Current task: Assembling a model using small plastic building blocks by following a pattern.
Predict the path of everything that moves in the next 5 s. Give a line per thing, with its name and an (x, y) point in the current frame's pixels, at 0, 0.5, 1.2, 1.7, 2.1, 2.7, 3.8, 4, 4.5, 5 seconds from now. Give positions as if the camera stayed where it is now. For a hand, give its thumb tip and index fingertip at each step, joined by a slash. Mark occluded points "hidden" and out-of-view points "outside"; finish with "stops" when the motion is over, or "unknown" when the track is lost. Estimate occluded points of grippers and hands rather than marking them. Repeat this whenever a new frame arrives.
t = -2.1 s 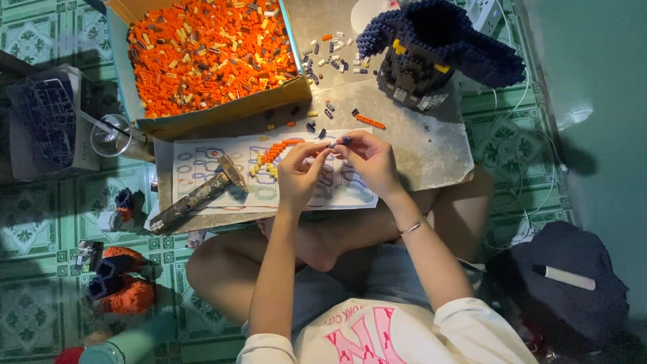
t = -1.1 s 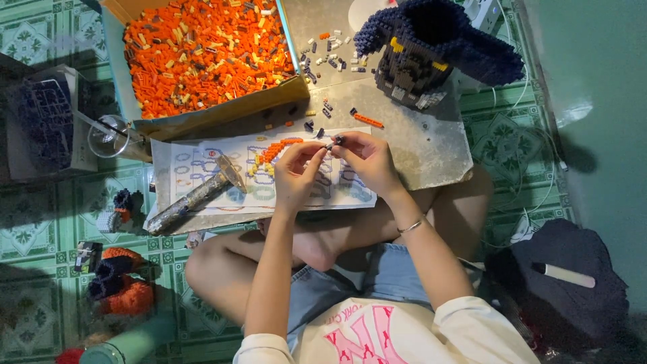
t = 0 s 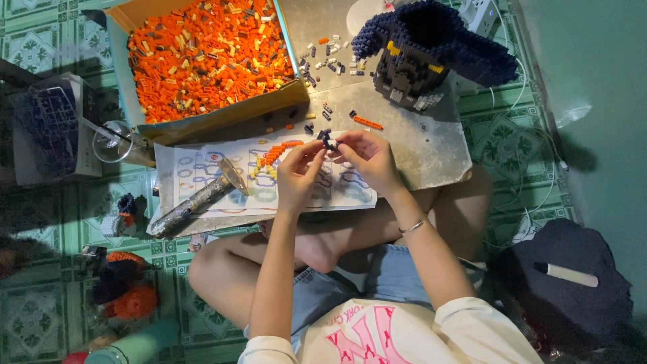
small dark blue and white block cluster: (328, 140) (323, 145) (326, 148) (288, 136) (316, 145) (325, 146) (332, 147) stops
left hand: (325, 155)/(322, 140) (321, 152)/(320, 137) (329, 158)/(326, 144) (292, 144)/(291, 138) (317, 154)/(311, 143) (325, 156)/(323, 148) (331, 156)/(330, 149) (331, 160)/(331, 148) stops
right hand: (338, 149)/(334, 140) (336, 149)/(339, 132) (342, 137)/(337, 133) (349, 135)/(350, 129) (337, 142)/(336, 139) (332, 152)/(329, 147) (338, 150)/(333, 144) (345, 142)/(341, 139) stops

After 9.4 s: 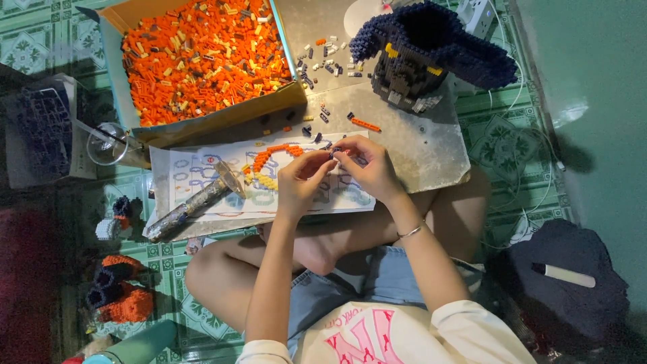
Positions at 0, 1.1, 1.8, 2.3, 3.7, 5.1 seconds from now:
left hand: (334, 164)/(331, 151) (332, 163)/(316, 152) (331, 160)/(329, 150) (332, 162)/(330, 151) (325, 154)/(322, 145) (335, 166)/(333, 160)

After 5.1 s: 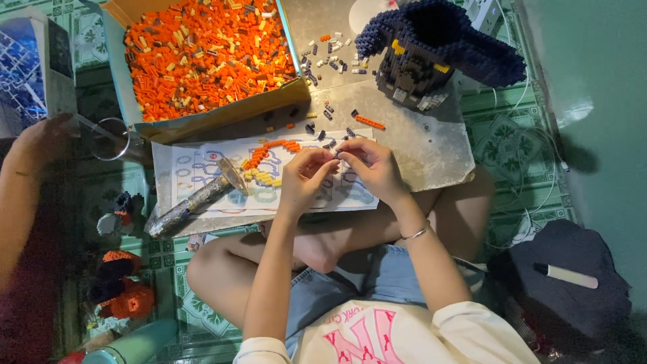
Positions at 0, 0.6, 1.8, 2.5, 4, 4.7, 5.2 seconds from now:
orange and yellow block ring: (269, 163) (269, 163) (329, 164) (329, 173) (327, 178) (332, 179) (324, 179)
left hand: (337, 164)/(335, 158) (325, 154)/(325, 142) (307, 168)/(305, 156) (299, 159)/(296, 148) (321, 170)/(321, 164) (315, 163)/(311, 143) (321, 175)/(320, 165)
right hand: (341, 154)/(338, 147) (354, 138)/(350, 126) (342, 153)/(336, 148) (338, 158)/(329, 151) (329, 168)/(327, 159) (335, 162)/(332, 145) (328, 172)/(326, 162)

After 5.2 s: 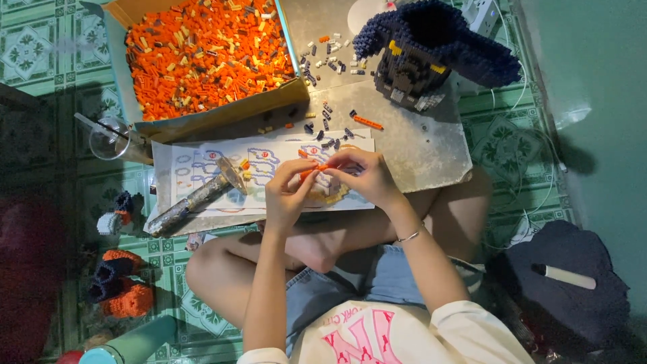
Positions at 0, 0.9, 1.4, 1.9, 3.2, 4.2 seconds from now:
left hand: (319, 174)/(318, 164) (319, 176)/(318, 168) (320, 173)/(318, 166) (302, 162)/(298, 149) (316, 171)/(315, 164) (316, 172)/(313, 162)

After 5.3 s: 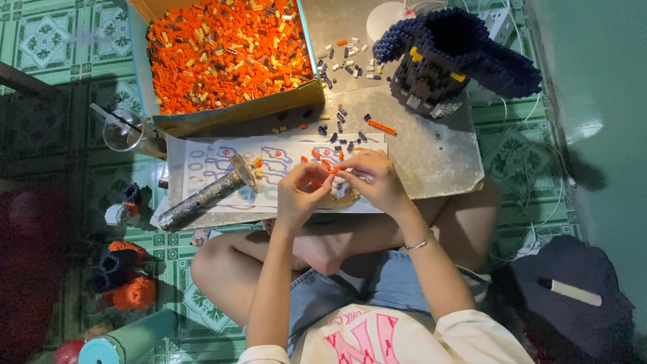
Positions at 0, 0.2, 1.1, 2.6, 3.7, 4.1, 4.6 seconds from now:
orange and yellow block ring: (330, 182) (325, 186) (333, 183) (334, 188) (335, 187) (336, 187) (342, 197)

